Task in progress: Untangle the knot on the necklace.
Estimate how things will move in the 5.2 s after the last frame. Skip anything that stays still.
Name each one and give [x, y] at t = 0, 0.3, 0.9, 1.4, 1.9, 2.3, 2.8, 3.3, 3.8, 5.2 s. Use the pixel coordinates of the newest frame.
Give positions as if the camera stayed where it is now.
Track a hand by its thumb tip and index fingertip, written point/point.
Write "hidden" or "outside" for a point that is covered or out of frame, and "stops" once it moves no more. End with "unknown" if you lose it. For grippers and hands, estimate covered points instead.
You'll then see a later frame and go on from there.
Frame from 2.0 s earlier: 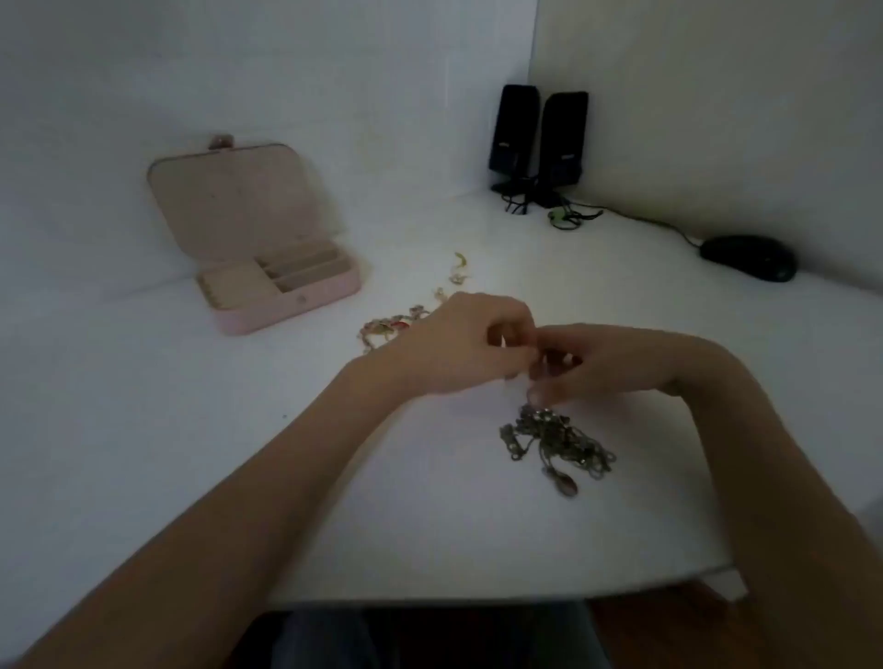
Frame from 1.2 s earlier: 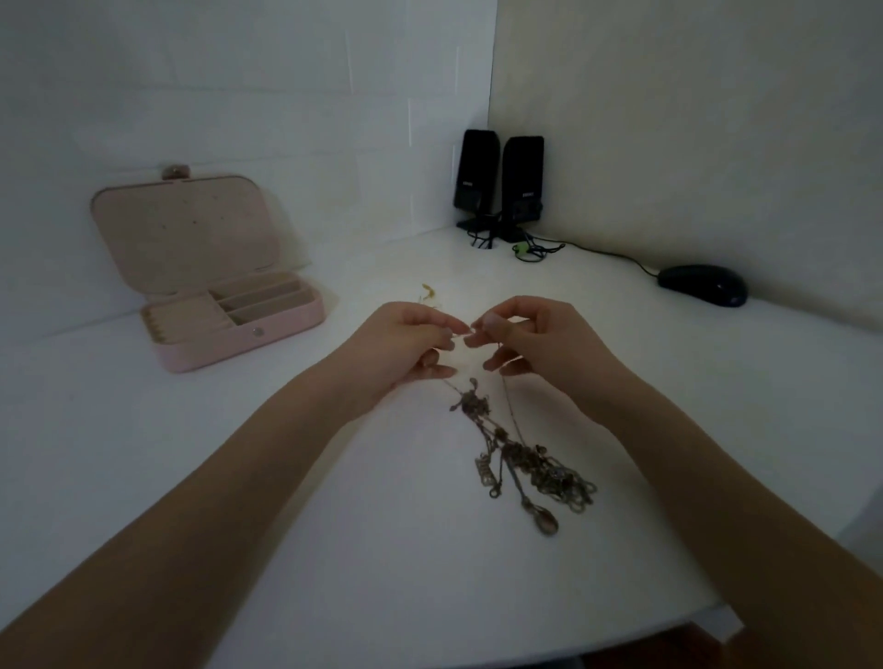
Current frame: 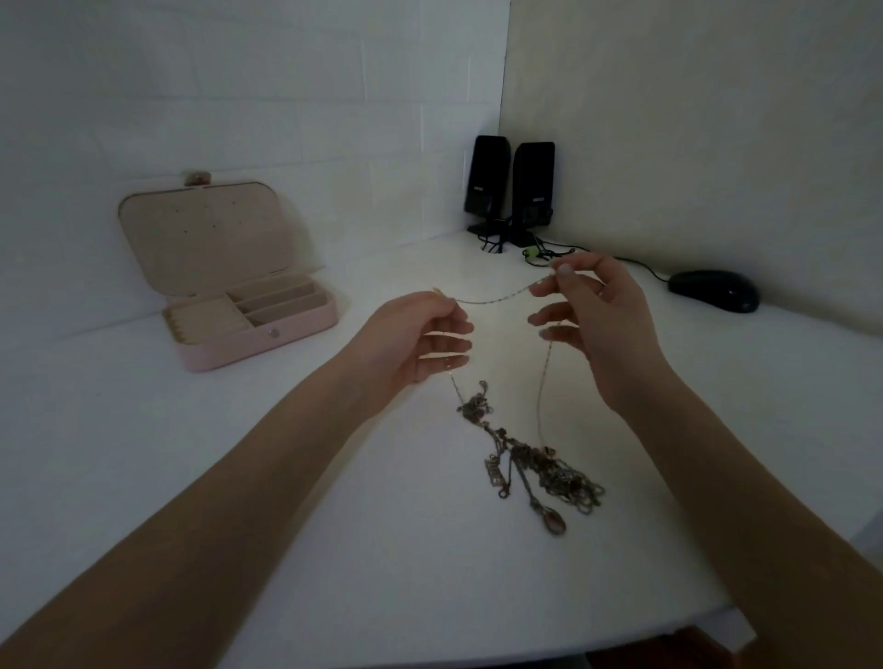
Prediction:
thin gold necklace: [497, 299] [493, 261] [517, 318] [535, 295] [571, 306] [564, 314] [505, 338] stops
silver necklace with small charms: hidden hidden hidden hidden hidden hidden hidden [476, 398] [462, 340] [500, 307]
left hand: [455, 304]/[466, 317] [439, 256]/[453, 261] [503, 331]/[508, 339] [452, 312]/[478, 326] [512, 319]/[515, 321] [503, 328]/[517, 328] [477, 323]/[510, 326] [482, 416]/[467, 397] [441, 333]/[435, 331] [490, 394]/[497, 381]
right hand: [562, 268]/[550, 267] [541, 268]/[536, 271] [536, 260]/[523, 269] [604, 269]/[599, 271] [601, 289]/[597, 293] [600, 294]/[594, 293] [551, 282]/[556, 275] [467, 416]/[466, 392] [469, 329]/[475, 330] [508, 272]/[505, 251]

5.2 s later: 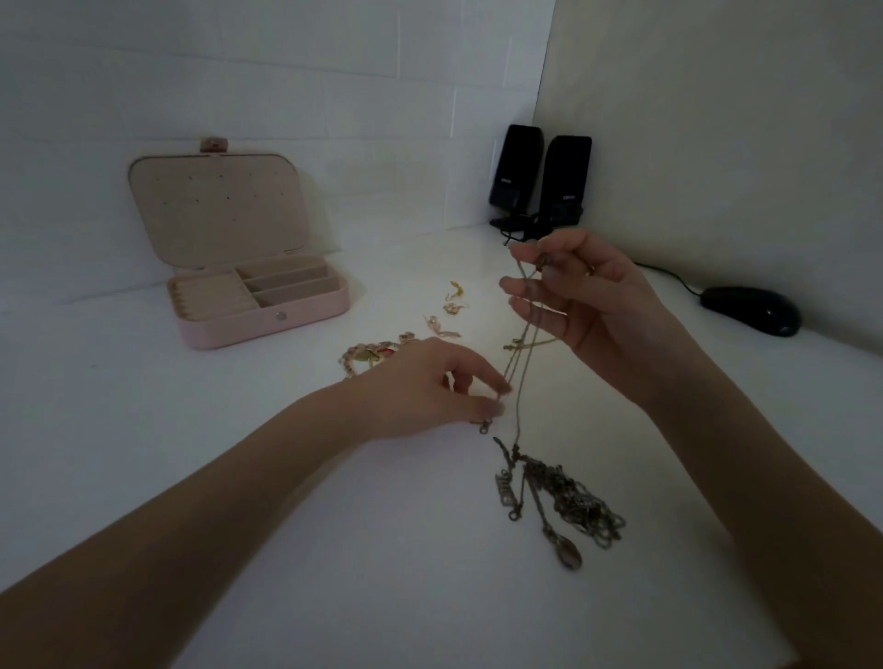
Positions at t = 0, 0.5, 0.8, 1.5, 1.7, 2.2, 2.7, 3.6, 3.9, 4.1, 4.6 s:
silver necklace with small charms: [527, 310] [548, 311] [504, 348] [559, 431] [539, 427] [499, 366] [511, 326] [540, 272] [552, 282] [579, 269] [610, 279]
tangled bunch of necklaces: [555, 490] [555, 490] [555, 490] [561, 498] [558, 492] [557, 489] [557, 485] [561, 489] [558, 489] [543, 481] [530, 474]
left hand: [506, 403]/[514, 390] [471, 329]/[469, 355] [492, 335]/[500, 355] [558, 464]/[557, 451] [528, 372]/[523, 384] [487, 302]/[479, 317] [470, 294]/[459, 310] [537, 366]/[528, 354] [514, 342]/[527, 366] [481, 326]/[501, 347] [464, 319]/[452, 367]
right hand: [541, 272]/[540, 249] [546, 274]/[542, 261] [515, 349]/[507, 355] [540, 398]/[519, 388] [553, 396]/[530, 395] [500, 417]/[488, 412] [537, 310]/[518, 329] [548, 281]/[512, 230] [563, 260]/[535, 221] [576, 247]/[556, 209] [605, 227]/[582, 190]

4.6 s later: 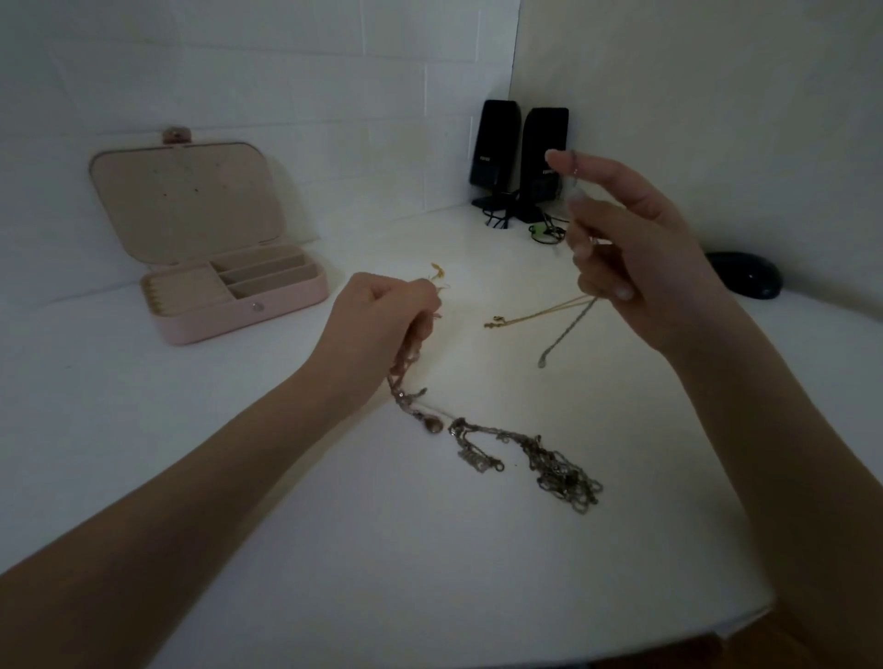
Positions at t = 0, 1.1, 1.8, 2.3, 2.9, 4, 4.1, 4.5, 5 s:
silver necklace with small charms: [579, 248] [434, 289] [482, 238] [597, 292] [612, 317] stops
tangled bunch of necklaces: [510, 447] [509, 449] [509, 449] [509, 449] [509, 449] [531, 467] [512, 457] [479, 446] [454, 442]
left hand: [436, 298]/[422, 345] [445, 260]/[463, 227] [390, 210]/[414, 203] [520, 344]/[525, 329] [494, 342]/[543, 341] [434, 417]/[455, 427] [420, 386]/[435, 393] [388, 315]/[386, 290] [389, 327]/[392, 303]
right hand: [571, 195]/[547, 159] [481, 320]/[462, 331] [538, 244]/[520, 259] [648, 262]/[659, 256] [670, 285]/[665, 269] [451, 469]/[465, 424] [443, 445]/[463, 427] [385, 389]/[383, 379] [395, 365]/[404, 347]

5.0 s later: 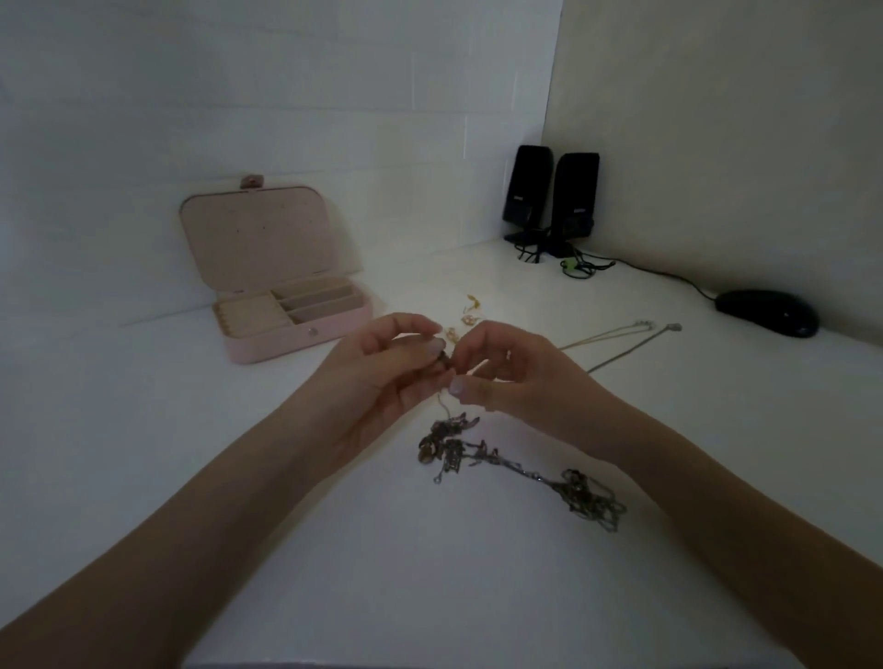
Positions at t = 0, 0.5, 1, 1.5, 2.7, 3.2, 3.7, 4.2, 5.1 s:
long silver necklace with bead: [447, 366] [465, 371] [474, 355] [472, 355] [467, 340] [463, 329] [481, 332] [479, 341] [441, 364]
tangled bunch of necklaces: [497, 462] [494, 461] [494, 461] [494, 461] [498, 465] [501, 469] [479, 465] [458, 456] [450, 459]
left hand: [441, 353]/[443, 332] [454, 371]/[460, 344] [456, 369]/[467, 362] [440, 352]/[449, 348] [456, 405]/[497, 396] [503, 414]/[513, 400] [478, 382]/[490, 385] [453, 343]/[464, 351] [441, 318]/[447, 333]
right hand: [444, 388]/[451, 372] [467, 352]/[473, 358] [478, 339]/[485, 343] [476, 354]/[483, 342] [497, 384]/[444, 341] [488, 349]/[452, 308] [501, 328]/[476, 290] [506, 330]/[477, 292] [450, 382]/[447, 360]

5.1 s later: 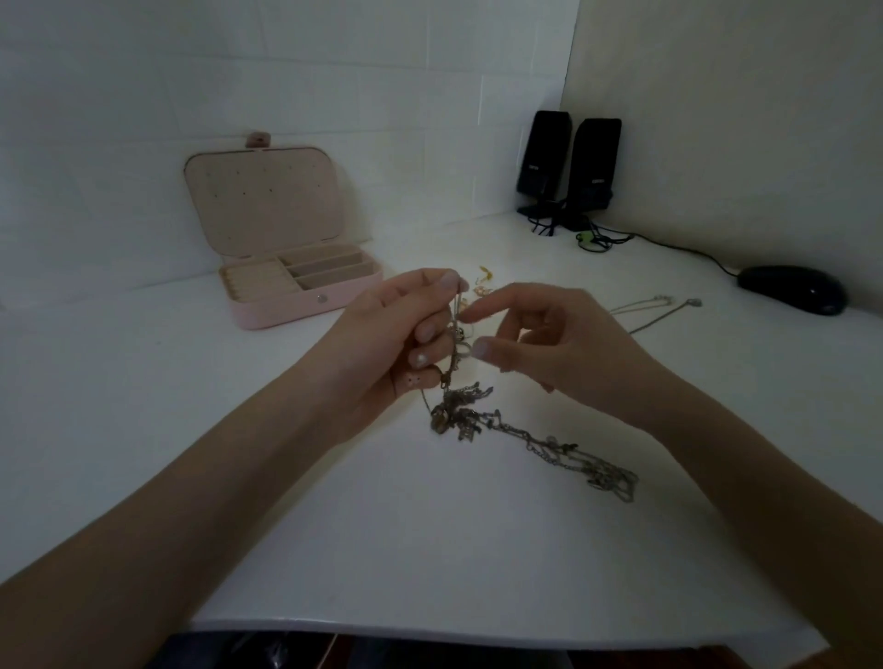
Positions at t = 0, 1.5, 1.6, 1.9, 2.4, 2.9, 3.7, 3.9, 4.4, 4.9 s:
long silver necklace with bead: [457, 328] [501, 329] [505, 334] [493, 338] [492, 321] [476, 330] [516, 323] [520, 309] [546, 272] [592, 278]
left hand: [458, 280]/[465, 295] [484, 319]/[456, 323] [507, 341]/[478, 337] [518, 355]/[471, 329] [480, 321]/[477, 336] [469, 314]/[472, 335] [525, 374]/[508, 353] [509, 351]/[521, 371] [443, 308]/[463, 343] [455, 321]/[465, 365]
right hand: [466, 347]/[462, 326] [505, 302]/[513, 312] [504, 303]/[511, 311] [486, 322]/[490, 323] [497, 304]/[497, 303] [469, 326]/[478, 325] [525, 266]/[518, 283] [544, 241]/[543, 267] [674, 205]/[661, 225] [728, 186]/[715, 216]

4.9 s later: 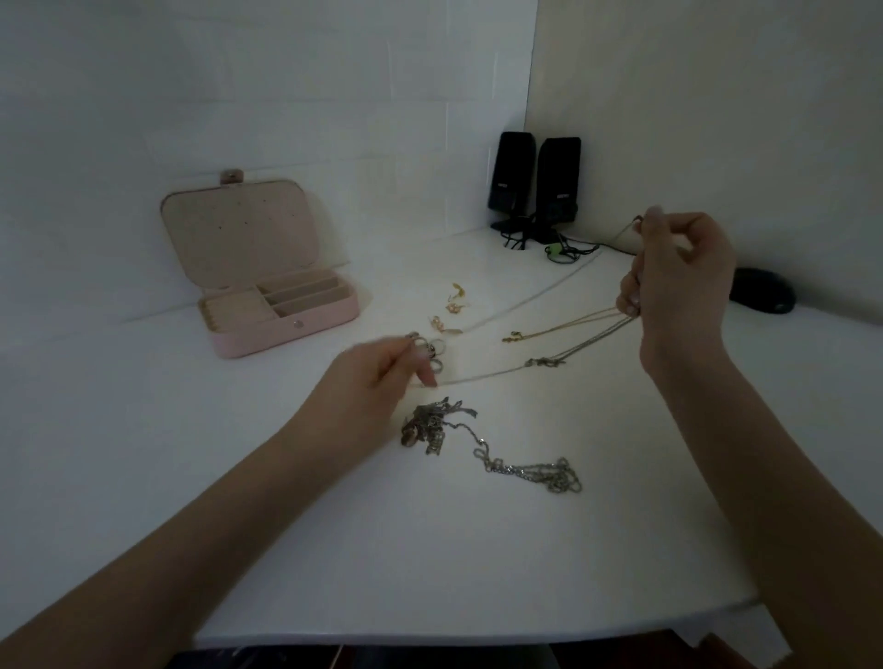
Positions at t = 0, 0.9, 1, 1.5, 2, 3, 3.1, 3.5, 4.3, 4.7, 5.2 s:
long silver necklace with bead: [535, 298] [632, 365] [630, 365] [637, 359] [633, 350] [642, 360] stops
silver link chain: [524, 472] [524, 472] [524, 472] [524, 472] [524, 472] [507, 440] [479, 391] [457, 362] [444, 343] [461, 317] [456, 285]
left hand: [420, 342]/[430, 383] [577, 386]/[557, 367] [573, 385]/[552, 355] [595, 400]/[568, 402] [610, 425]/[596, 363] [445, 414]/[457, 400] [421, 399]/[436, 389] [383, 374]/[402, 350] [385, 391]/[421, 368] [429, 389]/[429, 395] [401, 340]/[428, 359]
right hand: [657, 207]/[649, 234] [681, 300]/[686, 304] [684, 297]/[688, 298] [684, 294]/[696, 301] [656, 307]/[675, 294] [466, 423]/[481, 430] [466, 374]/[477, 386] [428, 323]/[437, 345] [427, 311]/[418, 315] [463, 287]/[458, 268] [490, 267]/[494, 243]

